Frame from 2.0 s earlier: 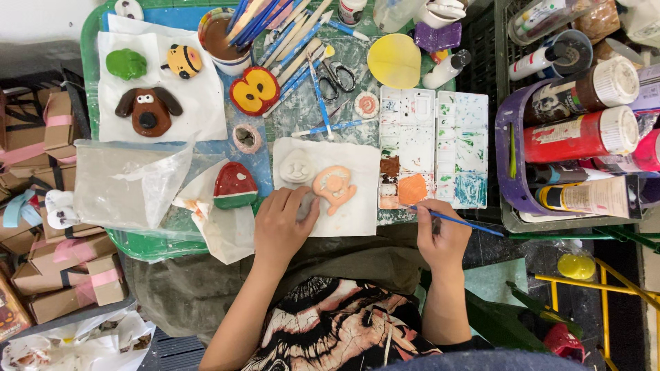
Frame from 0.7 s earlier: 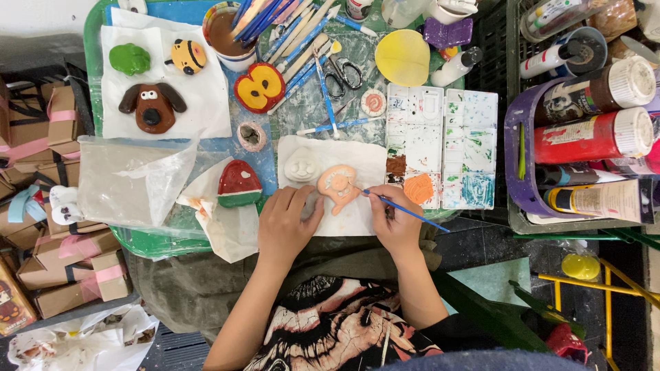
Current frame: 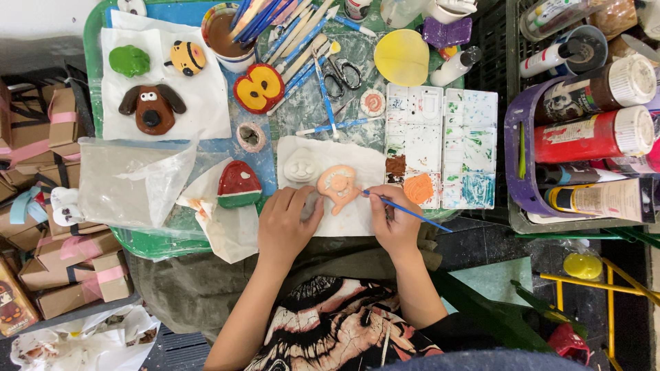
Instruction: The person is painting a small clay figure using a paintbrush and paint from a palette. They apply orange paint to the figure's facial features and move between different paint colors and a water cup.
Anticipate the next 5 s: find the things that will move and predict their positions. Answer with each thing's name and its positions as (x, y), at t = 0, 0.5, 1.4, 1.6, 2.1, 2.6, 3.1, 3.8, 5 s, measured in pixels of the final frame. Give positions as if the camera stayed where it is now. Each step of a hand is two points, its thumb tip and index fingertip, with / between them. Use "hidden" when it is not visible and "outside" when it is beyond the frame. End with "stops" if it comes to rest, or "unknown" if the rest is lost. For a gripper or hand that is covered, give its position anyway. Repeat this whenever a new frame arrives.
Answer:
thin blue paintbrush: (404, 210) (402, 207) (396, 213) (391, 214) (387, 217) (396, 215) (387, 218) (396, 216) (400, 203)
right hand: (373, 193)/(373, 191) (372, 190)/(373, 188) (365, 196)/(366, 195) (359, 197)/(360, 196) (356, 199)/(359, 198) (368, 198)/(370, 197) (355, 200)/(360, 197) (364, 198)/(366, 195) (368, 188)/(365, 187)

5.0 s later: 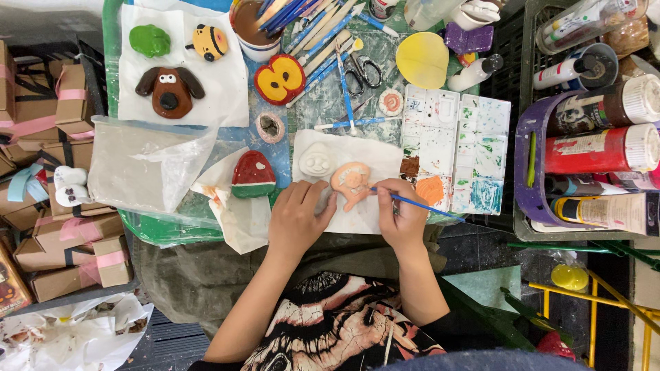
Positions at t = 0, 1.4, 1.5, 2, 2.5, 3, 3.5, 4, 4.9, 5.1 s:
thin blue paintbrush: (412, 203) (409, 203) (418, 206) (402, 202) (407, 198) (420, 207) (401, 229) (431, 247) (459, 248) (434, 215)
peach-orange clay figure: (351, 182) (351, 182) (351, 182) (351, 182) (351, 182) (352, 182) (354, 185) (363, 190) (354, 194) (350, 195)
right hand: (381, 187)/(379, 185) (382, 189)/(381, 188) (386, 187)/(384, 187) (378, 186)/(375, 185) (378, 181)/(376, 179) (387, 190)/(383, 189) (370, 207)/(378, 205) (411, 231)/(413, 224) (440, 227)/(441, 222) (406, 202)/(407, 201)

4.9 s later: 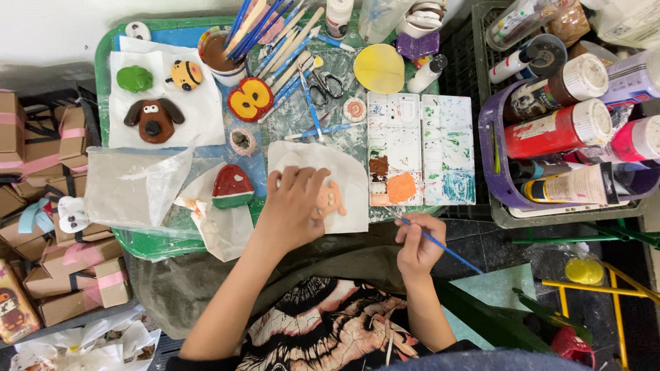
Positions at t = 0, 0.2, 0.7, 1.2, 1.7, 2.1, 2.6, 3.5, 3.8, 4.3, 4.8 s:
thin blue paintbrush: (435, 242) (408, 213) (374, 180) (369, 178) (370, 177) (367, 174) (367, 165) (420, 174) (443, 203) (449, 211) (444, 215)
left hand: (316, 220)/(325, 173) (319, 227)/(311, 175) (320, 230)/(298, 191) stops
right hand: (414, 223)/(416, 219) (381, 204)/(381, 202) (345, 182)/(348, 186) (341, 181)/(344, 185) (341, 179)/(343, 184) (339, 177)/(341, 181) (340, 170)/(342, 175) (388, 170)/(387, 173) (418, 195)/(419, 197) (420, 201)/(421, 202) (417, 202)/(417, 203)

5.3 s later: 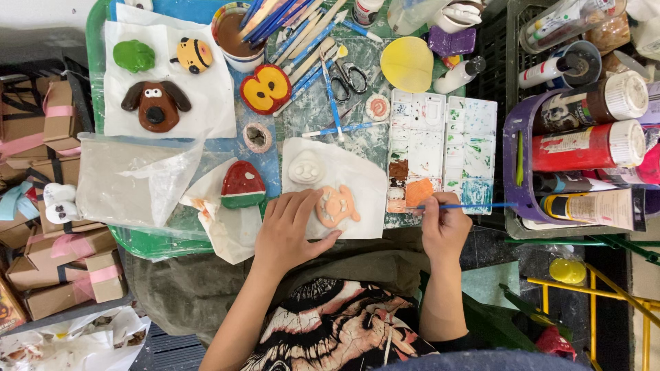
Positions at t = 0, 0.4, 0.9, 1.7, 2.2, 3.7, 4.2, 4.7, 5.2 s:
thin blue paintbrush: (458, 206) (453, 198) (406, 178) (351, 143) (349, 143) (365, 145) (351, 143) (359, 140) (348, 142)
right hand: (429, 198)/(427, 200) (427, 195)/(426, 199) (374, 181)/(371, 183) (330, 161)/(337, 166) (328, 162)/(336, 165) (345, 156)/(348, 164) (331, 159)/(336, 163) (335, 154)/(339, 159) (330, 160)/(334, 164)

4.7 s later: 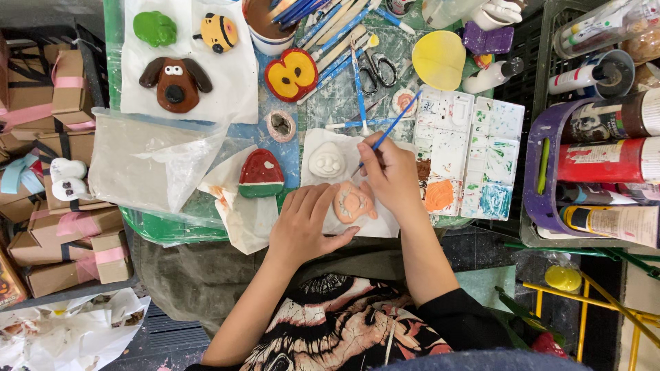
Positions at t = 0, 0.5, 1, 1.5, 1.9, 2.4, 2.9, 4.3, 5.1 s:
thin blue paintbrush: (386, 134) (373, 135) (369, 136) (379, 133) (369, 136) (362, 141) (362, 143) (375, 140) (373, 144)
right hand: (359, 147)/(362, 152) (352, 152)/(355, 157) (348, 155)/(353, 159) (356, 148)/(359, 153) (348, 156)/(352, 157) (344, 159)/(348, 163) (341, 162)/(344, 162) (359, 157)/(357, 168) (357, 159)/(355, 165)

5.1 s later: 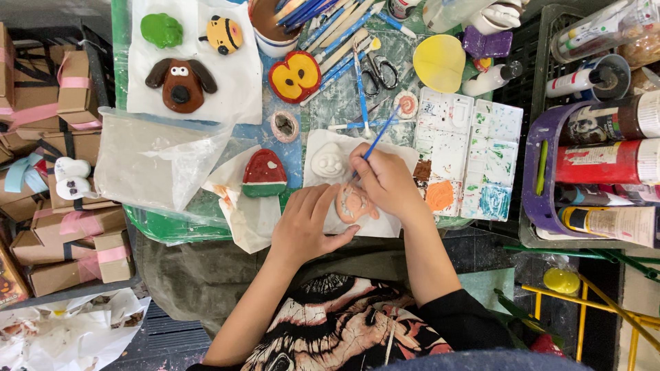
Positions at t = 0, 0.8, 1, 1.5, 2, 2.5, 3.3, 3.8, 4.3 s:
thin blue paintbrush: (374, 144) (458, 259) (479, 268) (502, 240) (456, 208) (470, 204) (456, 198) (472, 225) (409, 251)
left hand: (355, 224)/(335, 184) (345, 236)/(360, 182) (351, 236)/(346, 185) (363, 234)/(338, 193) (329, 210)/(317, 188) (326, 204)/(314, 185) (325, 203)/(316, 186) (326, 208)/(314, 190) (326, 209)/(315, 192)
right hand: (359, 160)/(357, 165) (439, 245)/(437, 236) (457, 250)/(454, 240) (476, 218)/(471, 216) (436, 199)/(434, 199) (441, 195)/(438, 195) (431, 194)/(428, 195) (443, 209)/(439, 209) (386, 234)/(382, 232)

